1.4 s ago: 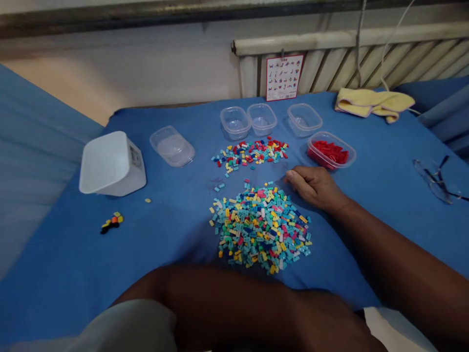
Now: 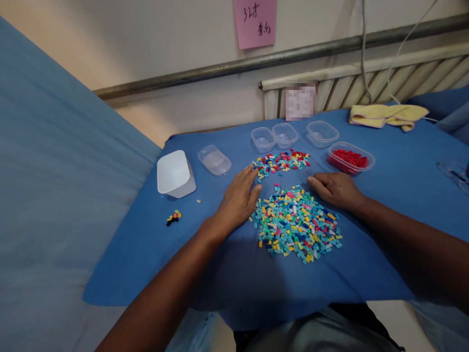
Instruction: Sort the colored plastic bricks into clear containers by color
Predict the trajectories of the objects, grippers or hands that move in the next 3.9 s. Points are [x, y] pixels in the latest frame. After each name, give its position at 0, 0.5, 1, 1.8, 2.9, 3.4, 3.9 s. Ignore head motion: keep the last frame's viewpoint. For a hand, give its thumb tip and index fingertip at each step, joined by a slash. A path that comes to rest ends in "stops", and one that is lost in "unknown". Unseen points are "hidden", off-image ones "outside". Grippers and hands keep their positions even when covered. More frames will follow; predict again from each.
small pile of mixed-color plastic bricks: [281, 162] [284, 159] [300, 154] [287, 159] [277, 158] [283, 162] [287, 162]
left hand: [261, 187]/[258, 171] [268, 158]/[262, 153] [303, 152]/[302, 148] [303, 161]/[296, 152] [298, 166]/[289, 155] [289, 173]/[279, 160] [292, 190]/[279, 179]
right hand: [308, 181]/[322, 191] [307, 179]/[322, 191] [306, 174]/[315, 188] [302, 176]/[308, 190] [303, 178]/[308, 191] [305, 180]/[311, 193] [308, 179]/[308, 190]

